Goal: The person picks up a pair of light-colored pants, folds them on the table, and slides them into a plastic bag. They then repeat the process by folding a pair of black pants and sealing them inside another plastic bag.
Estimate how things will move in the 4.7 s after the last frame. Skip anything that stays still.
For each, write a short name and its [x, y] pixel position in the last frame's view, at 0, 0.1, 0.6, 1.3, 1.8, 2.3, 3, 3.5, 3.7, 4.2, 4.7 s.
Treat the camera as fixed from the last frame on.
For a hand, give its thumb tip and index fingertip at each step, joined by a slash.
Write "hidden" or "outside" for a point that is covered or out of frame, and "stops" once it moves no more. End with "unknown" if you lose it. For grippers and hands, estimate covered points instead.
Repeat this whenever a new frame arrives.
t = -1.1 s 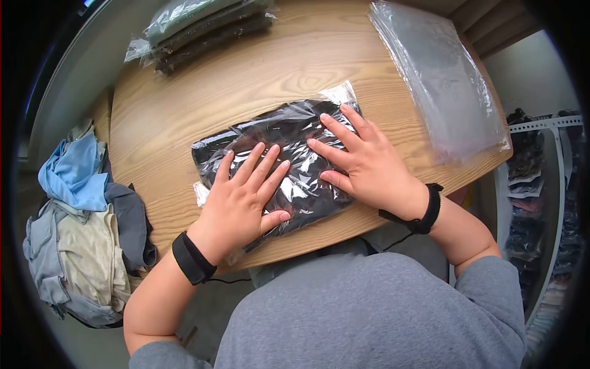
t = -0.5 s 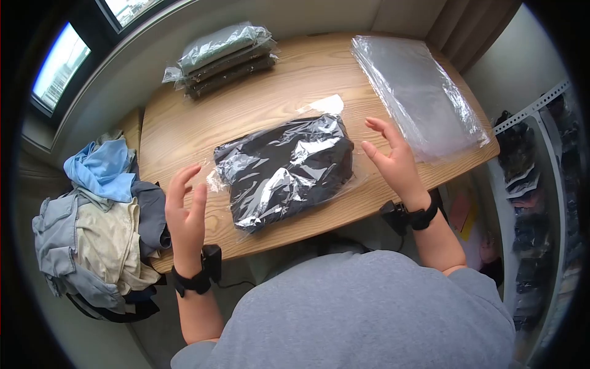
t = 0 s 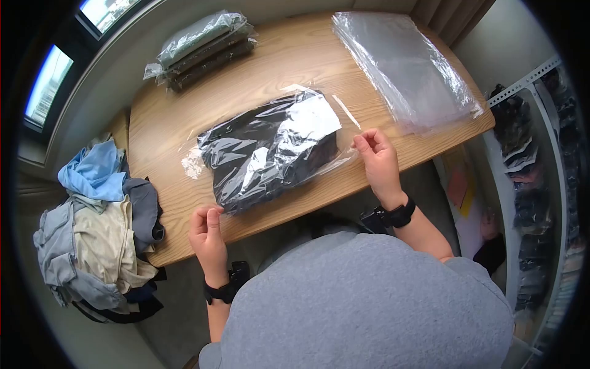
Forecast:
black pants in clear plastic bag: [271, 150] [272, 151] [283, 153] [286, 148] [282, 141] [282, 143] [285, 145] [290, 145] [265, 129] [258, 112] [275, 142]
left hand: [208, 209]/[217, 212] [205, 206]/[215, 211] [221, 193]/[226, 203] [278, 191]/[275, 143] [282, 188]/[281, 144] [283, 189]/[282, 143] [243, 218]/[244, 172] [205, 176]/[209, 154] [179, 124]/[183, 115] [215, 159]/[211, 139] [225, 178]/[222, 173]
right hand: [353, 139]/[355, 138] [361, 138]/[362, 142] [366, 143]/[369, 133] [316, 145]/[304, 128] [317, 151]/[306, 130] [315, 155]/[306, 129] [343, 142]/[332, 115] [383, 98]/[341, 116] [371, 112]/[328, 105] [326, 141]/[320, 109] [336, 131]/[335, 128]

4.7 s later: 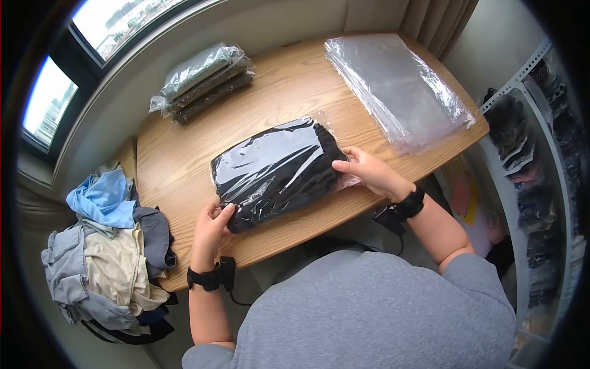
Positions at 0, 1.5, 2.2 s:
left hand: [233, 208]/[231, 203] [225, 217]/[223, 213] [230, 226]/[225, 213]
right hand: [335, 159]/[334, 155] [333, 110]/[330, 119] [339, 181]/[333, 174]

